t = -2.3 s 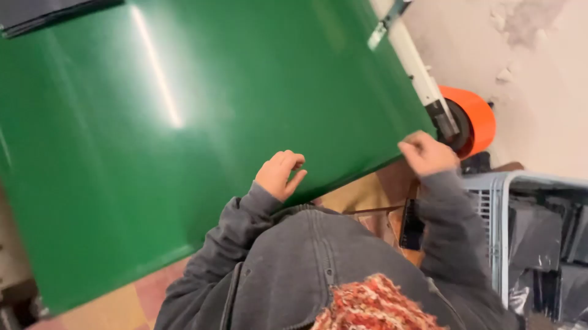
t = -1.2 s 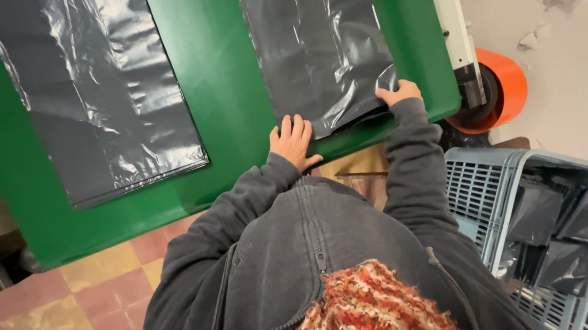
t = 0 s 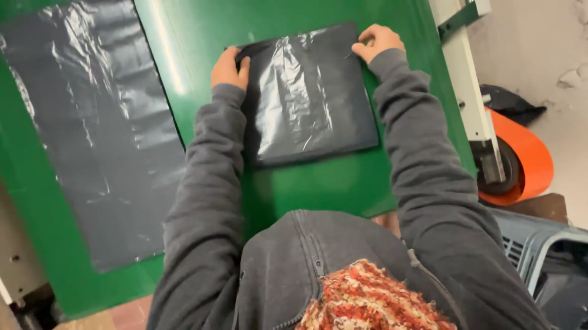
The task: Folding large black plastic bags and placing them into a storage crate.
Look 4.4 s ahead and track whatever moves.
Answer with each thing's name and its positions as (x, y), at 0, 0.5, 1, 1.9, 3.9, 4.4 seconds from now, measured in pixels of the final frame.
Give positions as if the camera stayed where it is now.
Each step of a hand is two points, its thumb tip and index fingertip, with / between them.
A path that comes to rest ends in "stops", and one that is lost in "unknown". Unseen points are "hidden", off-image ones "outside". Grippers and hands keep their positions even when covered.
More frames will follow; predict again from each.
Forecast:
black plastic bag: (308, 97) (301, 96) (305, 132) (330, 141) hidden (317, 120)
black plastic bag: (96, 133) (96, 133) (96, 133) (96, 133) (132, 127) (128, 157)
left hand: (248, 55)/(239, 48) (271, 92)/(278, 87) (248, 149)/(234, 128) (309, 143)/(296, 142) (33, 106)/(5, 105) (28, 169)/(86, 147)
right hand: (356, 44)/(363, 39) (331, 47)/(337, 36) (358, 148)/(351, 139) (348, 150)/(339, 146) (143, 65)/(139, 40) (157, 148)/(138, 147)

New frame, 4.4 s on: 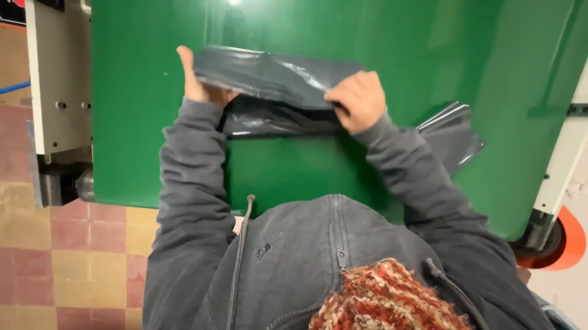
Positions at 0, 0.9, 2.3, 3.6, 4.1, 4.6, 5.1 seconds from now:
black plastic bag: (451, 138) (451, 138) (449, 131) outside outside hidden hidden
black plastic bag: (280, 89) (326, 109) (439, 122) outside outside hidden hidden
black plastic bag: hidden hidden hidden hidden hidden (473, 246) (456, 195)
left hand: (180, 52)/(232, 55) (300, 101)/(294, 113) (452, 115)/(451, 88) outside outside outside (374, 259)/(387, 225)
right hand: (336, 101)/(329, 93) (331, 154)/(325, 147) (467, 133)/(507, 128) outside outside outside (449, 211)/(482, 212)

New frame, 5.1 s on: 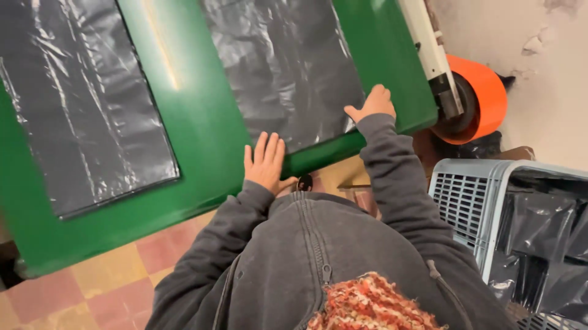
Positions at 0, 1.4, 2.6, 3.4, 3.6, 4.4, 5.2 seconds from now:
black plastic bag: (285, 66) (292, 54) (303, 84) (337, 67) (326, 59) (340, 66) (340, 66)
black plastic bag: (83, 101) (83, 101) (83, 101) (83, 101) (83, 101) (126, 111) (177, 88)
left hand: (294, 181)/(281, 140) (224, 8)/(214, 6) (289, 118)/(290, 114) (283, 74)/(270, 58) (223, 126)/(201, 102) (111, 201)/(103, 194) (48, 53)/(36, 54)
right hand: (349, 106)/(374, 90) outside (298, 122)/(287, 105) (288, 82)/(286, 52) (270, 82)/(268, 47) (167, 168)/(163, 164) (138, 21)/outside

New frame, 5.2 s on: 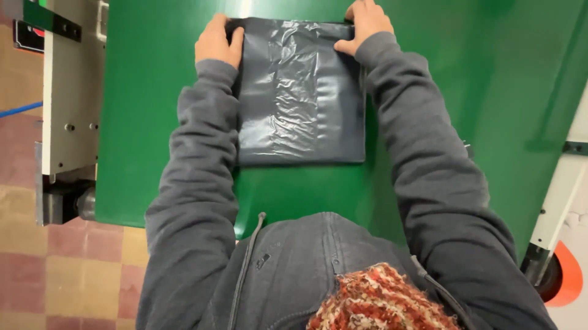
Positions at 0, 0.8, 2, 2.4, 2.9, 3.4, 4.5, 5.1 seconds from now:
black plastic bag: (447, 151) (447, 151) (447, 151) (440, 137) (407, 134) outside hidden hidden
black plastic bag: (300, 93) (293, 105) (415, 151) (463, 142) (428, 142) outside hidden hidden
left hand: (242, 28)/(227, 21) (247, 134)/(227, 103) (436, 169)/(429, 158) (495, 138)/(478, 125) (458, 151)/(448, 134) outside (459, 291)/(459, 286) (388, 233)/(385, 226)
right hand: (337, 39)/(350, 14) (345, 137)/(341, 131) (446, 173)/(462, 168) (510, 168)/(538, 171) (484, 187)/(528, 179) outside (538, 304)/(542, 307) (495, 164)/(517, 165)

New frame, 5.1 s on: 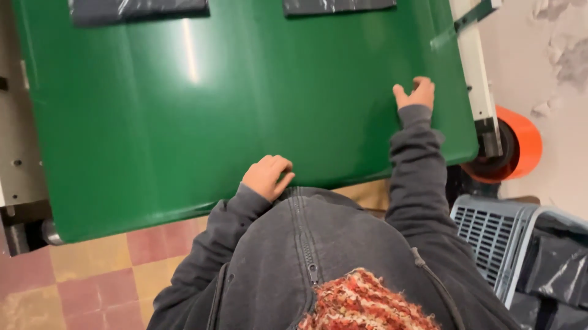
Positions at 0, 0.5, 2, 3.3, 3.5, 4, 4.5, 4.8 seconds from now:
black plastic bag: (340, 6) (343, 83) (310, 82) (317, 91) (331, 109) (337, 95) (296, 103) (296, 103)
black plastic bag: (138, 10) (138, 10) (138, 10) (138, 10) (138, 10) (138, 10) outside outside
left hand: (291, 175)/(286, 170) (315, 173)/(319, 137) (260, 23)/(245, 14) (289, 128)/(287, 127) (315, 107)/(315, 116) (314, 78)/(298, 71) (164, 184)/(136, 154) (132, 177)/(123, 169)
right hand: (395, 87)/(415, 79) (390, 116)/(422, 110) (339, 24)/outside (303, 134)/(300, 108) (325, 151)/(313, 134) (359, 112)/(356, 107) (177, 151)/(165, 132) (140, 178)/(121, 161)

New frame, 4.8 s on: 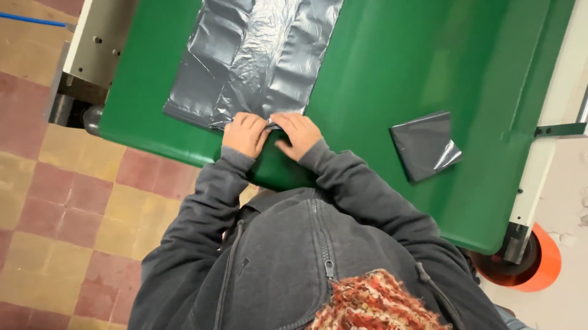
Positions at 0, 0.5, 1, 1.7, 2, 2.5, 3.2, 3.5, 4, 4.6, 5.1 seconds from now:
black plastic bag: (425, 147) (425, 147) (425, 147) (425, 147) (425, 147) (425, 147) (445, 146) (453, 145) (462, 183) outside hidden
black plastic bag: (255, 53) (301, 72) (315, 54) (303, 69) (306, 76) (336, 105) (468, 150) (446, 139) (432, 159) outside hidden
left hand: (268, 136)/(265, 125) (242, 75)/(243, 68) outside (233, 14)/(254, 21) (265, 99)/(269, 85) (333, 78)/(322, 96) (486, 131)/(476, 117) (466, 124)/(456, 111) (481, 192)/(504, 193) (475, 297)/(500, 294) (443, 258)/(462, 248)
right hand: (280, 143)/(278, 119) (375, 113)/(379, 107) outside (354, 77)/(352, 66) (338, 102)/(333, 82) (348, 132)/(346, 124) (504, 167)/(528, 170) (482, 154)/(509, 160) (483, 204)/(511, 188) outside outside

